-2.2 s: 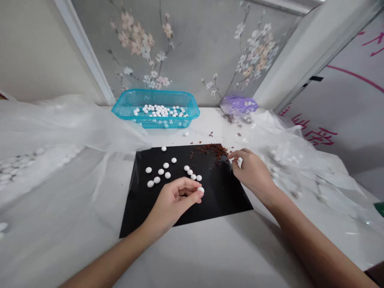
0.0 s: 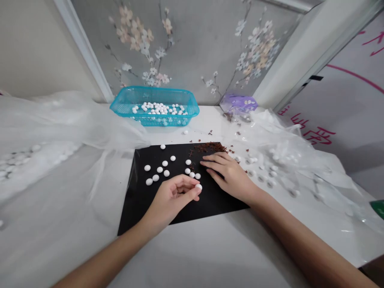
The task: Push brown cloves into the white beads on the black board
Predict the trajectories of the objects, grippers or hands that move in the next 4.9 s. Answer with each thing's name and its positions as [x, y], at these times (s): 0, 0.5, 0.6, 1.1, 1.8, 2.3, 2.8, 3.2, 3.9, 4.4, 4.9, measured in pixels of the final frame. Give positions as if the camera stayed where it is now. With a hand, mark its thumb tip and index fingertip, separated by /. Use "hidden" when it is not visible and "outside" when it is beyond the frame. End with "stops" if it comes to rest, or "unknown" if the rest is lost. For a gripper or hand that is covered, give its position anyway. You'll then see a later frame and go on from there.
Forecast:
white bead: [199, 187] [198, 187] [198, 186] [199, 187] [197, 186] [196, 187] [187, 184] [184, 185] [188, 186] stops
brown clove: hidden [209, 167] [206, 169] [200, 181] [197, 182] hidden hidden hidden hidden hidden hidden
left hand: [200, 189]/[200, 186] [202, 188]/[200, 185] [202, 188]/[200, 184] [201, 186]/[202, 187] [199, 186]/[197, 191] [197, 187]/[197, 191] [191, 183]/[187, 187] [183, 183]/[182, 182] [194, 186]/[194, 175] [181, 169]/[191, 162] [177, 166]/[181, 159]
right hand: [210, 169]/[199, 165] [213, 169]/[211, 167] [211, 173]/[210, 169] [205, 182]/[202, 183] [203, 190]/[197, 184] [201, 192]/[195, 189] [209, 178]/[201, 172] [201, 182]/[190, 169] [200, 178]/[192, 168] [205, 172]/[199, 171] [205, 172]/[200, 172]

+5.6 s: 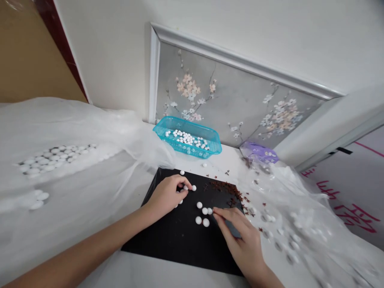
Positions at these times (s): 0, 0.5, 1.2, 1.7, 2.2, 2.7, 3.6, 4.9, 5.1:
white bead: [185, 188] [209, 212] [211, 221] [211, 218] [211, 218] [195, 205] [199, 212] stops
white bead: hidden hidden hidden hidden hidden hidden [191, 192] [214, 219] [214, 220]
brown clove: hidden hidden hidden hidden hidden hidden [226, 201] [217, 216] [217, 218]
left hand: [187, 190]/[191, 191] [212, 215]/[215, 212] [216, 225]/[214, 225] [214, 221]/[216, 218] [215, 220]/[216, 220] [197, 205]/[198, 205] [189, 197]/[194, 198] [215, 217]/[213, 219] [215, 219]/[212, 220]
right hand: [220, 218]/[214, 213] [224, 217]/[222, 218] [222, 223]/[217, 222] [217, 224]/[217, 220] [216, 225]/[213, 221] [233, 201]/[231, 198] [230, 205]/[226, 206] [222, 226]/[223, 216] [219, 227]/[222, 215]

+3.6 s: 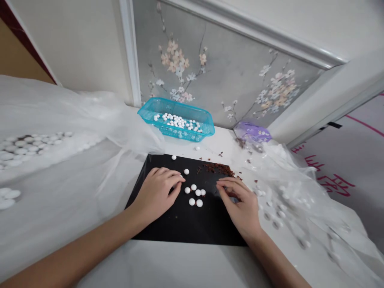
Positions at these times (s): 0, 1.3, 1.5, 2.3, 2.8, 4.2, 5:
white bead: [181, 178] [204, 202] [205, 203] [204, 203] [204, 202] [188, 186] [188, 186]
brown clove: [217, 183] [207, 199] [208, 200] [206, 200] [206, 200] hidden hidden
left hand: [179, 182]/[185, 183] [205, 200]/[203, 202] [205, 201]/[203, 202] [205, 202]/[203, 203] [206, 201]/[203, 203] [160, 196]/[169, 183] [147, 201]/[155, 191]
right hand: [220, 186]/[217, 187] [213, 207]/[213, 198] [210, 209]/[212, 197] [208, 209]/[212, 203] [208, 209]/[211, 208] unknown

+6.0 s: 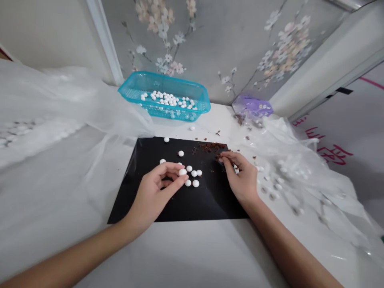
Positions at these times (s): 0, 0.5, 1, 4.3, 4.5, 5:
white bead: [182, 172] [195, 182] [197, 188] [205, 176] stops
brown clove: [220, 158] [212, 165] [203, 180] hidden hidden hidden
left hand: [184, 177]/[182, 170] [195, 186]/[193, 181] [198, 190]/[193, 192] [147, 155]/[144, 152] [160, 170]/[158, 166] [164, 170]/[163, 170]
right hand: [225, 159]/[222, 155] [217, 168]/[218, 159] [209, 187]/[219, 185] [213, 166]/[208, 163] [213, 166]/[209, 158] [219, 166]/[213, 166]

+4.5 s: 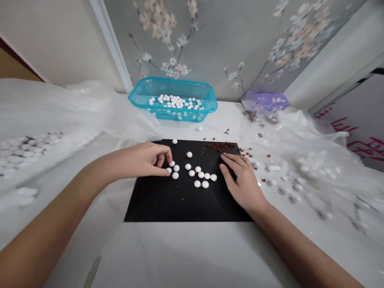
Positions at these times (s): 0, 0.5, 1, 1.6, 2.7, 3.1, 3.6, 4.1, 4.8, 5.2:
white bead: [169, 170] [170, 171] [209, 185] [207, 183] [205, 182] [183, 171] stops
white bead: [175, 175] [175, 175] [175, 175] [175, 175] [175, 175] [175, 175] [175, 175] [179, 179] [208, 189] [207, 189]
brown clove: hidden [221, 163] [215, 177] [211, 180] [208, 181] hidden hidden hidden hidden hidden
brown clove: hidden hidden hidden hidden hidden hidden [226, 159] [224, 160] [213, 184] [211, 184]
left hand: [168, 172]/[166, 168] [173, 171]/[172, 171] [211, 189]/[210, 182] [209, 190]/[208, 184] [203, 185]/[205, 180] [180, 173]/[182, 170] [177, 174]/[180, 164] [180, 183]/[183, 179] [210, 194]/[203, 192] [210, 193]/[205, 191]
right hand: [222, 166]/[217, 157] [228, 166]/[222, 166] [221, 179]/[216, 178] [216, 184]/[213, 182] [212, 188]/[208, 179] [232, 160]/[232, 162] [232, 161]/[231, 162] [230, 164]/[226, 162] [221, 190]/[220, 189] [217, 193]/[218, 184]

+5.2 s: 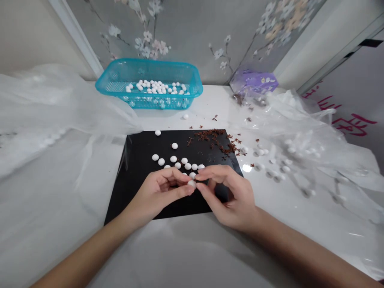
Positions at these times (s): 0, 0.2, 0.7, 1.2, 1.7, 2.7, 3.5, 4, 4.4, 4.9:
white bead: [191, 184] [191, 183] [190, 183] [184, 178] [170, 171] [184, 176] [174, 169] hidden hidden hidden
white bead: [161, 162] [161, 162] [161, 162] [161, 162] hidden hidden [161, 161] [187, 176] [192, 181] [191, 180]
brown clove: hidden hidden hidden hidden hidden [205, 162] [200, 166] [199, 170] [196, 176] [195, 176]
left hand: [195, 188]/[190, 186] [192, 185]/[190, 184] [189, 186]/[191, 183] [183, 181]/[182, 180] [168, 173]/[169, 170] [183, 179]/[181, 173] [160, 165]/[160, 160] [187, 181]/[184, 173] [192, 187]/[190, 183] [190, 186]/[192, 181]
right hand: [202, 188]/[201, 178] [199, 193]/[202, 177] [196, 190]/[200, 183] [213, 162]/[211, 161] [217, 152]/[210, 151] [211, 164]/[207, 164] [208, 168]/[203, 171] [207, 171]/[203, 173] [203, 175]/[201, 177] [202, 176]/[199, 179]

